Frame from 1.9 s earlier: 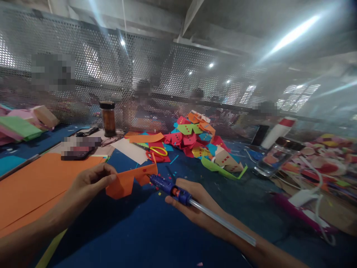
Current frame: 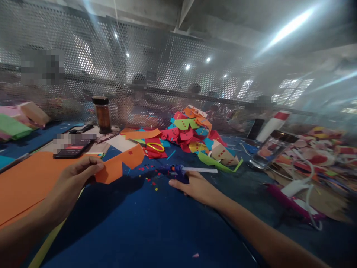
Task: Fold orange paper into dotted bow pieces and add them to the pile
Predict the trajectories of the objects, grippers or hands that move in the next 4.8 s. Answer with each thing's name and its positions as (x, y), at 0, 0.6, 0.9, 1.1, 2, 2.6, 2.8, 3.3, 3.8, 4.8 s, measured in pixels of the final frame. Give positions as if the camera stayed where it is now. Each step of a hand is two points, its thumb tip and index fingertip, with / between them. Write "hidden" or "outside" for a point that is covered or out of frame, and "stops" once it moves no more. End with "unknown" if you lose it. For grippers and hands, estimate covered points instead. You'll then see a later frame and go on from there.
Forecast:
orange paper glasses-shaped cutout: (119, 162) (120, 165) (120, 164) (121, 165) (126, 173) stops
blue hot glue gun: (175, 172) (174, 172) (176, 170) (178, 169) (171, 180) (170, 184) (170, 185) (169, 184) (168, 186) (168, 188)
left hand: (104, 162)/(103, 169) (105, 164)/(105, 170) (105, 164)/(104, 170) (106, 163)/(105, 170) (113, 170)/(110, 175) stops
right hand: (169, 180)/(170, 179) (168, 180)/(170, 180) (170, 178)/(172, 178) (170, 178)/(173, 180) (163, 190)/(177, 195) (164, 191)/(179, 196) (165, 192)/(178, 196) (164, 191)/(176, 196) (165, 193)/(175, 195) (165, 192)/(173, 194)

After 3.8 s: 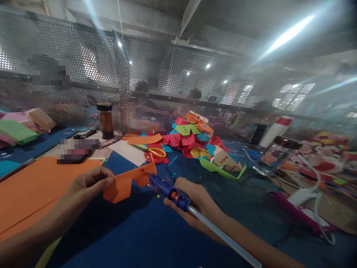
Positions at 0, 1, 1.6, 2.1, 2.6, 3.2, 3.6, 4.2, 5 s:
blue hot glue gun: (170, 194) (170, 195) (170, 196) (169, 200) (168, 200) (169, 200) (170, 199) (169, 201) (184, 176)
right hand: (167, 200)/(177, 203) (168, 200)/(175, 202) (171, 201)/(172, 200) (172, 203)/(171, 203) (174, 201)/(171, 202) (173, 202)/(172, 203) (172, 201)/(174, 205) (172, 202)/(173, 206) (175, 183)/(178, 185)

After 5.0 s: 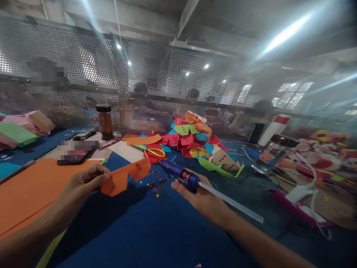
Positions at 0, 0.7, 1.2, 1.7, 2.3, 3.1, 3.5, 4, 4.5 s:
blue hot glue gun: (182, 175) (182, 175) (180, 177) (175, 186) (173, 188) stops
right hand: (173, 182)/(177, 184) (175, 187)/(180, 189) (175, 189)/(181, 193) (167, 197)/(178, 200) (166, 199)/(183, 202) stops

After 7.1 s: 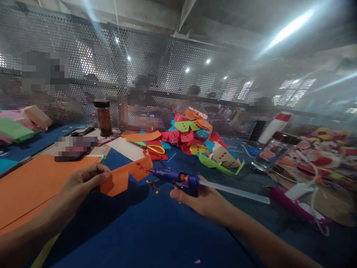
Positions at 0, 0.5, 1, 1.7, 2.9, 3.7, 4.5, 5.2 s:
orange paper glasses-shaped cutout: (126, 174) (127, 175) (127, 177) (127, 176) (127, 176) (127, 175) (132, 176) (133, 177)
blue hot glue gun: (177, 179) (174, 183) (173, 186) (173, 187) (172, 188) (174, 188) (158, 196) (149, 202)
left hand: (114, 172)/(108, 179) (114, 173)/(110, 178) (113, 173)/(110, 178) (113, 173)/(110, 178) (114, 173)/(109, 178) (113, 172)/(109, 177) (116, 176)/(117, 177) (117, 179)/(116, 182)
right hand: (169, 193)/(170, 190) (168, 194)/(184, 197) (168, 196)/(184, 198) (168, 195)/(183, 198) (168, 198)/(181, 200) (168, 196)/(182, 200) (152, 207)/(168, 209) (147, 212)/(157, 212)

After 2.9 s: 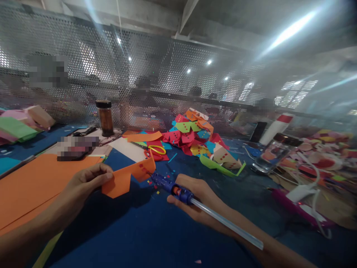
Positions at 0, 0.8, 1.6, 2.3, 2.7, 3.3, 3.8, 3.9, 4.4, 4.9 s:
blue hot glue gun: (173, 188) (175, 188) (159, 196) (150, 201) (149, 203) (148, 204) (149, 205) (150, 204) (149, 204) (158, 194)
left hand: (116, 173)/(111, 178) (115, 172)/(111, 176) (117, 176)/(119, 177) (118, 179)/(117, 182) (119, 179)/(118, 183) (119, 180)/(117, 184) (119, 180)/(117, 184) (119, 180)/(117, 184) (120, 180)/(117, 184) (118, 175)/(114, 178)
right hand: (169, 198)/(182, 200) (169, 196)/(183, 200) (154, 207)/(170, 208) (148, 212)/(158, 212) (151, 213)/(156, 213) (150, 213)/(156, 211) (150, 214)/(156, 214) (151, 213)/(156, 213) (153, 213)/(156, 214) (149, 204)/(167, 209)

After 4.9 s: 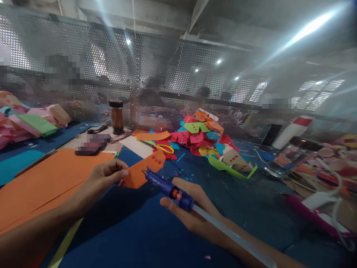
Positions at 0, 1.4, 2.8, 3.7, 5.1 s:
orange paper glasses-shaped cutout: (144, 167) (129, 145) (137, 155) (150, 169) (151, 171)
blue hot glue gun: (170, 190) (197, 171) (199, 177) (168, 194) (166, 196)
left hand: (132, 171)/(128, 173) (111, 155)/(110, 153) (123, 163)/(121, 159) (134, 173)/(134, 174) (135, 176)/(134, 177)
right hand: (163, 199)/(179, 205) (189, 182)/(198, 189) (193, 187)/(196, 190) (161, 203)/(177, 208) (165, 205)/(173, 208)

